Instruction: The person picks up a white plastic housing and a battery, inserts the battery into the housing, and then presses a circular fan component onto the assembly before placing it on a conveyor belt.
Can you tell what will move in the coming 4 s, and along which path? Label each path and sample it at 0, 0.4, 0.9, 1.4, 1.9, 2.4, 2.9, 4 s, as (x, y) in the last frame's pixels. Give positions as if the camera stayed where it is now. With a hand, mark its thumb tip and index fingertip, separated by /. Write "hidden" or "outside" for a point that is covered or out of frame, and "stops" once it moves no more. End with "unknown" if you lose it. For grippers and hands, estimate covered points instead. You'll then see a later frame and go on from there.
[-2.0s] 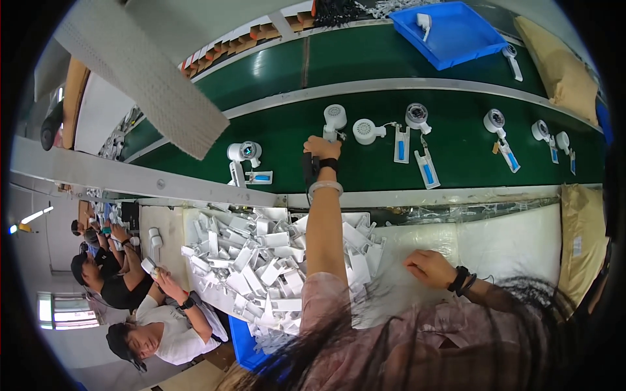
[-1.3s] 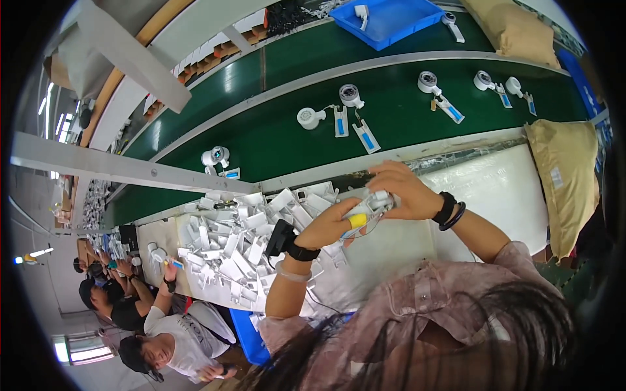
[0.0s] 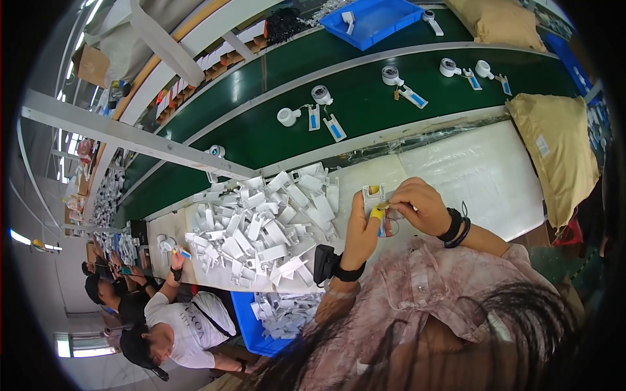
white handheld fan assembly with blue battery: (378, 203) (388, 201) (395, 200) (396, 199) (401, 197) (402, 191) (393, 178) (417, 213)
left hand: (376, 215)/(376, 190) (382, 224)/(386, 199) (391, 220)/(393, 204) (395, 222)/(394, 198) (400, 211)/(394, 190) (399, 205)/(394, 184) (380, 189)/(388, 176) (363, 187)/(357, 174)
right hand: (395, 206)/(394, 200) (400, 209)/(400, 205) (407, 213)/(405, 208) (410, 211)/(408, 207) (412, 209)/(412, 204) (413, 204)/(414, 200) (407, 181)/(401, 155) (412, 197)/(413, 194)

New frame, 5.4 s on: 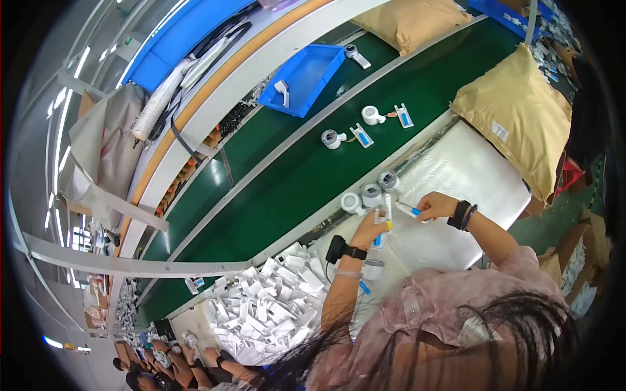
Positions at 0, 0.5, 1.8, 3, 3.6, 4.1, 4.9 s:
white handheld fan assembly with blue battery: (354, 206) (380, 206) stops
white handheld fan assembly with blue battery: (376, 205) (414, 210) (398, 251) (400, 261) (400, 262) (401, 262) (381, 257)
white handheld fan assembly with blue battery: (396, 192) (430, 189) stops
left hand: (388, 224)/(386, 213) (395, 235)/(390, 221) (394, 264)/(383, 249) (409, 271)/(400, 253) (409, 266)/(400, 252) (411, 268)/(401, 252) (400, 270)/(386, 252)
right hand: (418, 220)/(420, 217) (418, 209)/(407, 204) (414, 245)/(415, 241) (417, 259)/(413, 256) (417, 261)/(413, 257) (418, 261)/(415, 257) (400, 259)/(396, 254)

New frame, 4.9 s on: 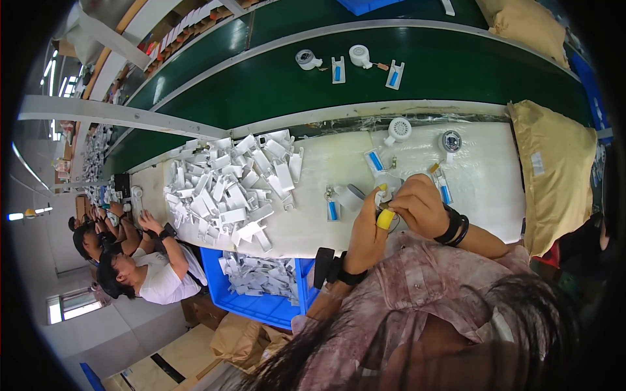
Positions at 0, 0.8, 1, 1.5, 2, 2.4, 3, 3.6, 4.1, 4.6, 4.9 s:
white handheld fan assembly with blue battery: (385, 200) (378, 186) (363, 171) (265, 94) (238, 93) (222, 105) stops
white handheld fan assembly with blue battery: (319, 64) (319, 64) (319, 64) (319, 64) (295, 79) (322, 125) (357, 187) (362, 205) (381, 190) (391, 191) (392, 192)
left hand: (383, 218)/(379, 191) (374, 199)/(376, 185) (353, 176)/(353, 158) (262, 95)/(264, 91) (255, 112)/(238, 109) (323, 140)/(298, 105) (367, 199)/(364, 178) (366, 200)/(368, 185) (380, 201)/(379, 176) (387, 210)/(386, 181) (391, 208)/(391, 184)
right hand: (394, 209)/(395, 202) (388, 201)/(390, 195) (385, 185)/(385, 176) (329, 82)/(319, 82) (301, 76)/(300, 74) (323, 124)/(330, 121) (380, 198)/(371, 191) (396, 202)/(399, 196) (399, 197)/(399, 193) (402, 203)/(403, 197) (403, 202)/(404, 196)

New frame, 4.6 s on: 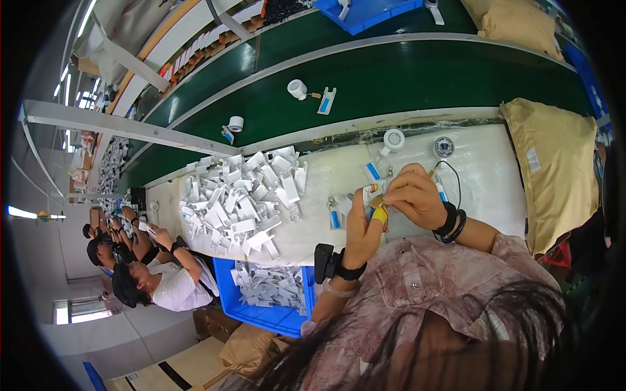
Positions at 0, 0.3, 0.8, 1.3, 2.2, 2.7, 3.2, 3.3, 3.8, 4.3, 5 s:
white handheld fan assembly with blue battery: (376, 194) (376, 194) (378, 195) (373, 189) (342, 79) stops
white handheld fan assembly with blue battery: (307, 95) (307, 95) (307, 95) (307, 95) (280, 95) (310, 84) (380, 191) (394, 204) (432, 206) (448, 207) (434, 201)
left hand: (377, 213)/(375, 187) (380, 211)/(379, 189) (382, 206)/(379, 186) (374, 199)/(371, 181) (312, 113)/(296, 107) (334, 156)/(339, 134) (360, 228)/(366, 205) (366, 218)/(363, 200) (389, 207)/(391, 197) (398, 220)/(399, 202) (397, 221)/(400, 203)
right hand: (389, 205)/(388, 199) (389, 204)/(388, 198) (392, 204)/(391, 199) (385, 198)/(384, 194) (370, 105)/(364, 96) (364, 137)/(354, 115) (398, 212)/(391, 208) (403, 217)/(395, 214) (410, 202)/(412, 196) (411, 215)/(411, 209) (409, 214)/(409, 208)

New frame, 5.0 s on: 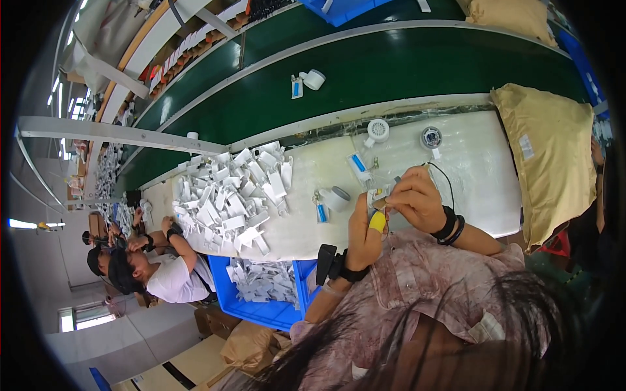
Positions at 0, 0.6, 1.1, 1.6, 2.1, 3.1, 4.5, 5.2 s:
white handheld fan assembly with blue battery: (370, 143) (370, 143) (370, 143) (370, 143) (370, 143) (356, 166) (357, 188) (374, 198)
white handheld fan assembly with blue battery: (379, 198) (378, 194) (380, 191) (378, 188) (378, 171) (364, 125) (314, 86) (314, 86)
left hand: (379, 213)/(381, 195) (383, 208)/(382, 195) (385, 207)/(382, 190) (383, 208)/(384, 198) (384, 209)/(379, 184) (345, 180)/(350, 161) (352, 183)/(356, 173) (376, 216)/(375, 192)
right hand: (392, 206)/(390, 200) (393, 204)/(390, 200) (395, 206)/(393, 201) (393, 209)/(392, 204) (395, 204)/(392, 199) (379, 131)/(378, 129) (381, 183)/(371, 177) (390, 210)/(389, 205)

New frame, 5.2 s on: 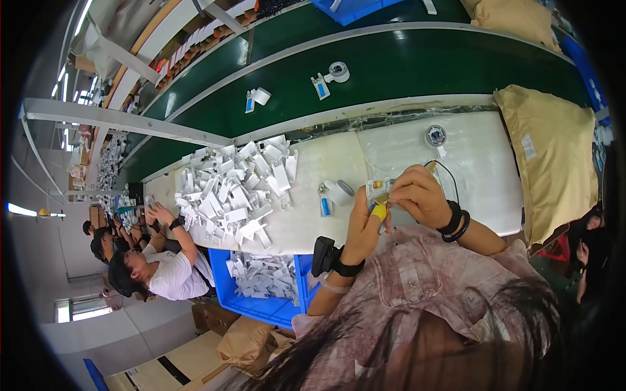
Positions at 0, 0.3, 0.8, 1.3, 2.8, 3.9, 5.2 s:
white handheld fan assembly with blue battery: (334, 194) (334, 194) (334, 194) (334, 194) (334, 194) (342, 199) (354, 202)
white handheld fan assembly with blue battery: (379, 190) (381, 188) (381, 190) (381, 187) (383, 188) (317, 83) (317, 83)
left hand: (380, 208)/(380, 185) (382, 207)/(383, 188) (381, 209)/(383, 188) (380, 207)/(379, 182) (382, 202)/(383, 188) (335, 206)/(320, 199) (351, 204)/(355, 193)
right hand: (394, 202)/(394, 197) (394, 202)/(393, 196) (394, 201)/(392, 196) (395, 202)/(391, 197) (394, 205)/(393, 197) (336, 170)/(331, 162) (377, 197)/(380, 192)

